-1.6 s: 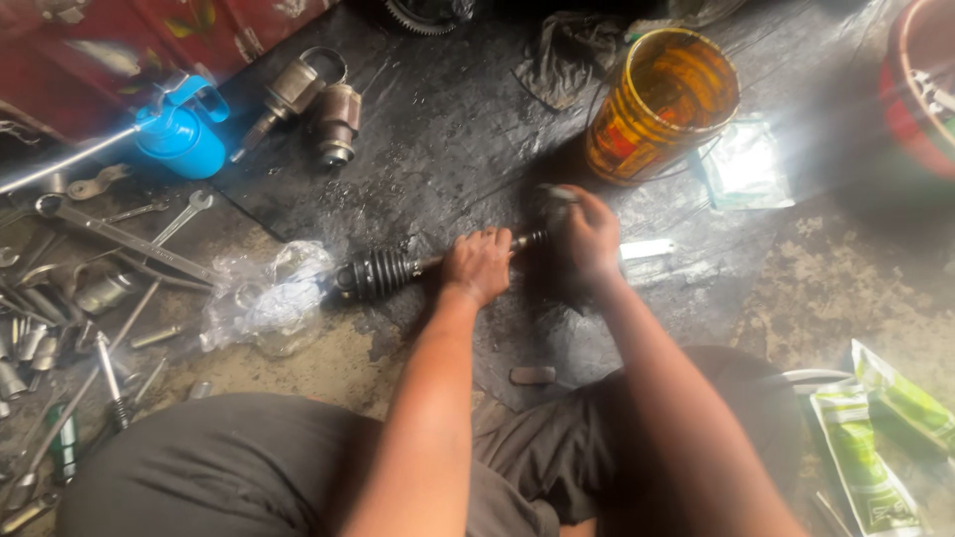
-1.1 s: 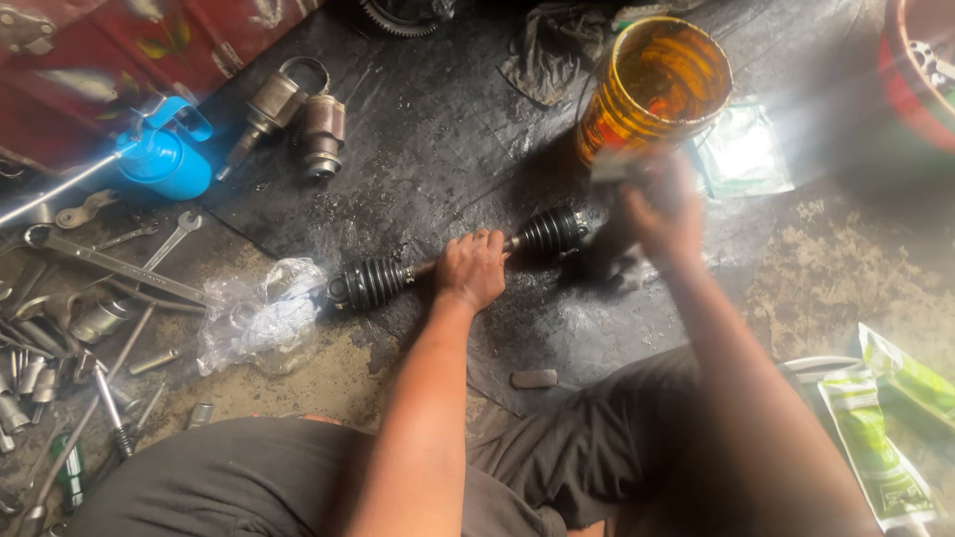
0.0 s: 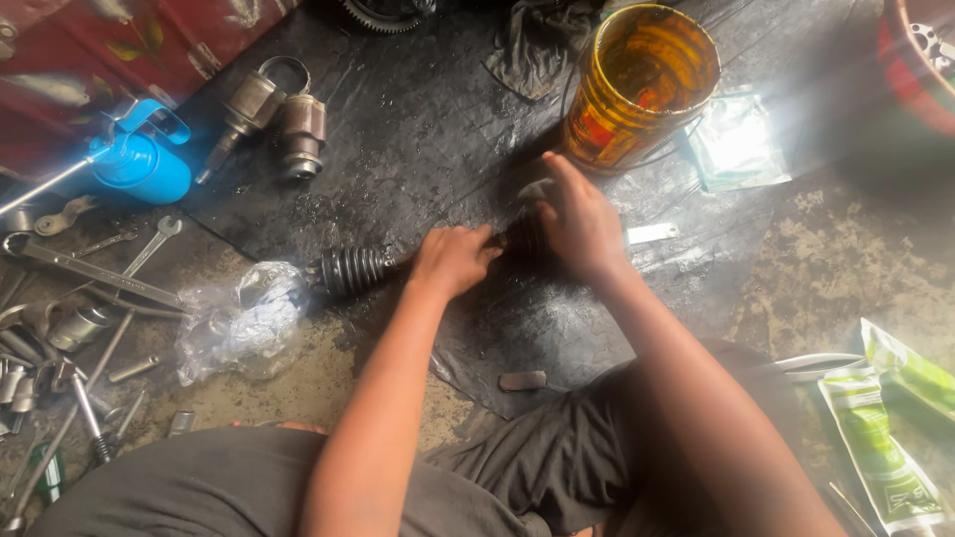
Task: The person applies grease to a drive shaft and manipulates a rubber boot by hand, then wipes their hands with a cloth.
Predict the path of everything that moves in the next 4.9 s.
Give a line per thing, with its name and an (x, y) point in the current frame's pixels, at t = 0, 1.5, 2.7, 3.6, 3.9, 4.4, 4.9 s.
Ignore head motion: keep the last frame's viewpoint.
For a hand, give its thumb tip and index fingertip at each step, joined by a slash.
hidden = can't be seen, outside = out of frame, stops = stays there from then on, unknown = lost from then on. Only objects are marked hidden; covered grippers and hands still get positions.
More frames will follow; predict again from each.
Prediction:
grey knitted cloth: (545, 221) (576, 246) (567, 243) (571, 242) (572, 240) (565, 237) (581, 238)
right hand: (545, 204)/(552, 153) (521, 229)/(524, 202) (515, 222)/(519, 198) (517, 211)/(522, 200) (523, 226)/(523, 200) (517, 223)/(520, 197) (502, 197)/(533, 167)

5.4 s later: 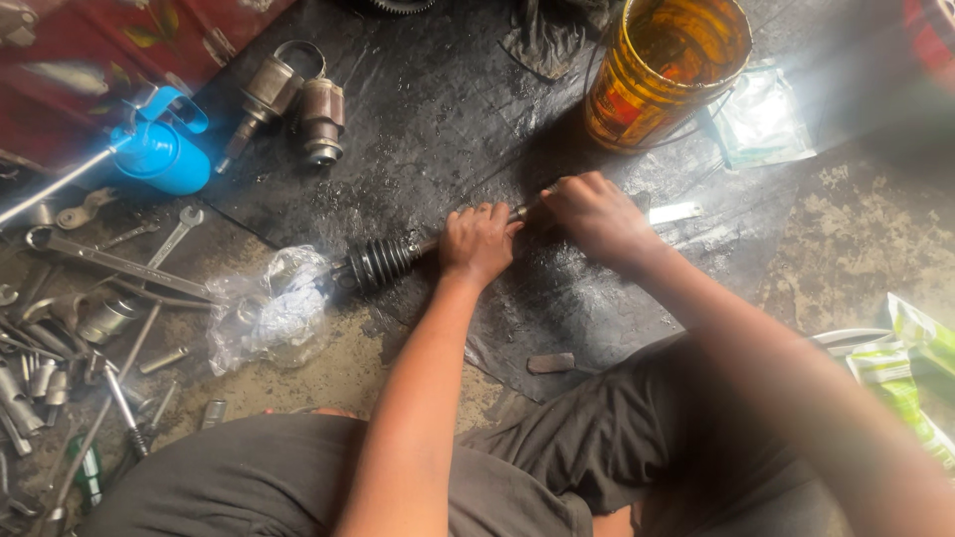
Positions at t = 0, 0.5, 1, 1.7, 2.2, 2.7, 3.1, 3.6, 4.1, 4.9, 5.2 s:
grey knitted cloth: (582, 227) (570, 224) (599, 221) (609, 225) (616, 224) (618, 225) (623, 226) (620, 221) (612, 216) (641, 194) (635, 216)
right hand: (560, 223)/(549, 200) (555, 199)/(546, 191) (548, 197)/(542, 193) (542, 242)/(547, 196) (550, 230)/(544, 201) (548, 235)/(542, 196) (560, 236)/(546, 192) (581, 242)/(555, 208) (543, 236)/(536, 182) (667, 127)/(658, 129) (653, 126)/(655, 120)

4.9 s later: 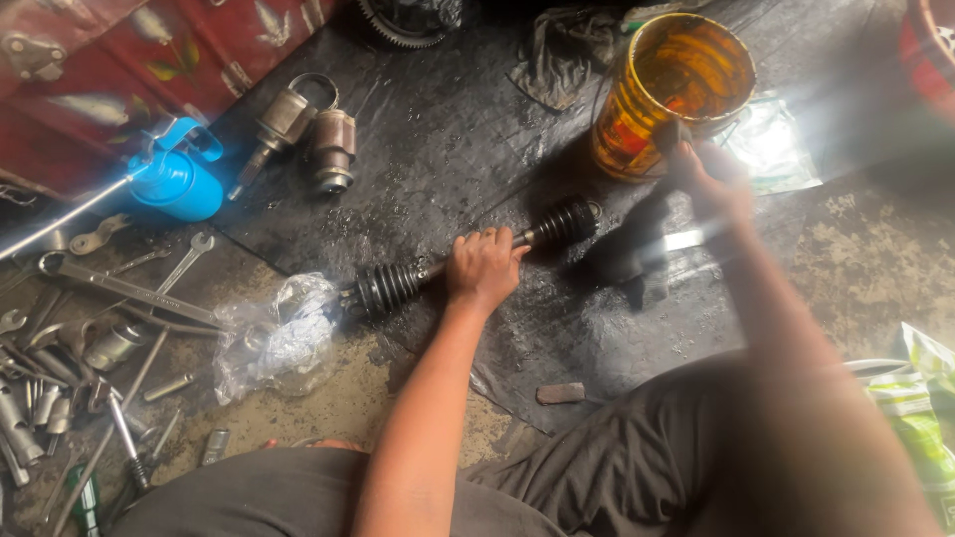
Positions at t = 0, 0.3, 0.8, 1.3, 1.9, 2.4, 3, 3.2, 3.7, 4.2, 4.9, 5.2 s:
grey knitted cloth: (649, 224) (644, 245) (610, 263) (606, 254) (615, 248) (618, 247) (601, 254) (600, 249) (599, 243) (595, 242) (594, 259) (588, 271)
right hand: (674, 159)/(665, 160) (660, 158)/(662, 152) (609, 249)/(586, 206) (583, 198)/(582, 192) (582, 203)/(560, 199) (597, 244)/(596, 205) (575, 197)/(583, 198) (580, 218)/(585, 209) (583, 190)/(586, 195) (580, 190)/(577, 188) (592, 231)/(595, 238) (584, 260)/(581, 259)

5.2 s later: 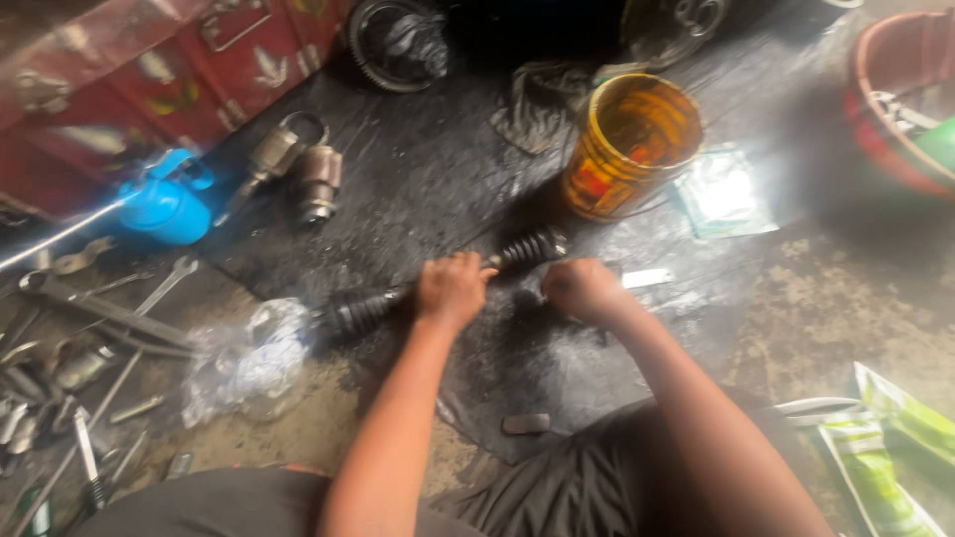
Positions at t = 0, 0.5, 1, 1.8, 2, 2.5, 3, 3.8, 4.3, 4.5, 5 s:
drive shaft with black rubber boots: (440, 282) (327, 173) (267, 162) (280, 184) stops
grey knitted cloth: (555, 301) (561, 312) (561, 311) (610, 342) (622, 332) (550, 303) (530, 295) (624, 362) (618, 303) (639, 302) (616, 339)
left hand: (491, 268)/(473, 264) (365, 145)/(347, 153) (294, 116)/(283, 114) (600, 317)/(591, 306) (650, 325)/(641, 296) (548, 289)/(549, 271) (480, 240)/(475, 247) (775, 467)/(737, 477) (741, 438)/(740, 419) (677, 359)/(682, 349) (699, 211)/(675, 212)
right hand: (551, 290)/(548, 289) (549, 296)/(547, 294) (549, 286)/(548, 285) (667, 268)/(668, 269) (633, 271)/(638, 263) (550, 303)/(552, 271) (602, 251)/(578, 263) (593, 327)/(562, 319) (598, 295)/(578, 282) (603, 292)/(585, 280) (601, 333)/(589, 320)

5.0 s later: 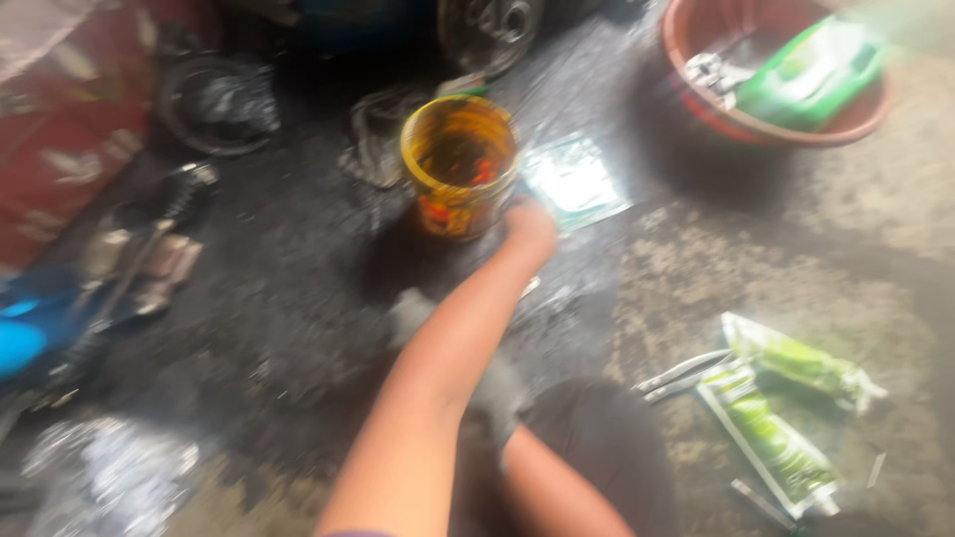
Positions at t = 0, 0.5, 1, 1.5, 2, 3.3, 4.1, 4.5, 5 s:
grey knitted cloth: (480, 373) (460, 398) (448, 392) (444, 388) (441, 397) (454, 396) (414, 391) (398, 382) (400, 387)
left hand: (555, 226)/(538, 231) (555, 266)/(560, 262) (369, 346)/(365, 350) (370, 334)/(370, 347) (355, 332)/(364, 360) (365, 331)/(378, 348) (371, 345)/(382, 340) (321, 330)/(318, 329) (328, 338)/(328, 330)
right hand: (462, 372)/(455, 360) (458, 370)/(451, 356) (395, 393)/(387, 376) (387, 374)/(380, 357) (392, 374)/(384, 357) (419, 353)/(400, 340) (335, 432)/(319, 380) (357, 340)/(346, 334) (363, 345)/(342, 337)

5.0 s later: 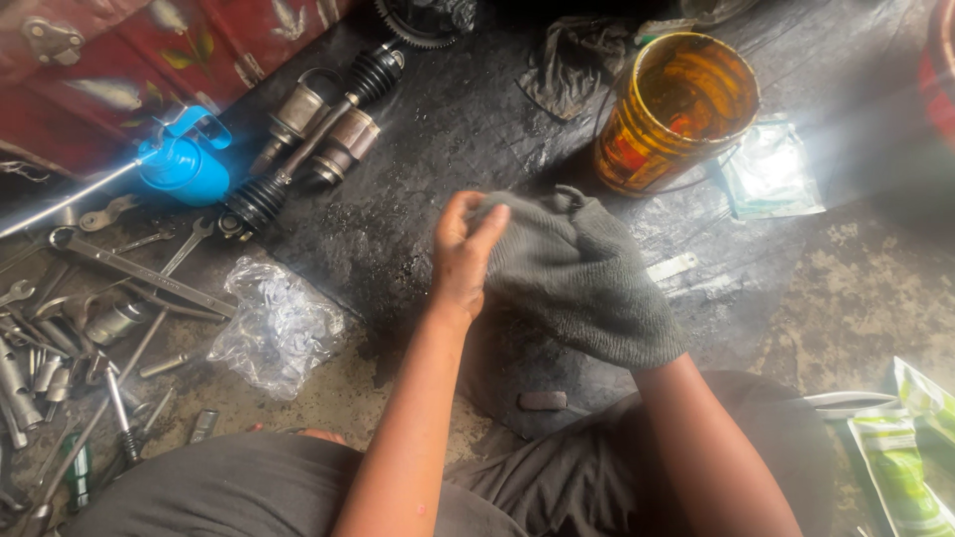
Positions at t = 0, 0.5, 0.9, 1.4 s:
grey knitted cloth: (579, 276) (612, 279) (597, 275) (586, 277)
left hand: (506, 209)/(502, 203) (576, 270)/(557, 169) (557, 252)/(532, 203) (514, 247)/(526, 233)
right hand: (575, 216)/(546, 204) (601, 209)/(568, 183) (528, 280)/(525, 207) (534, 282)/(515, 227)

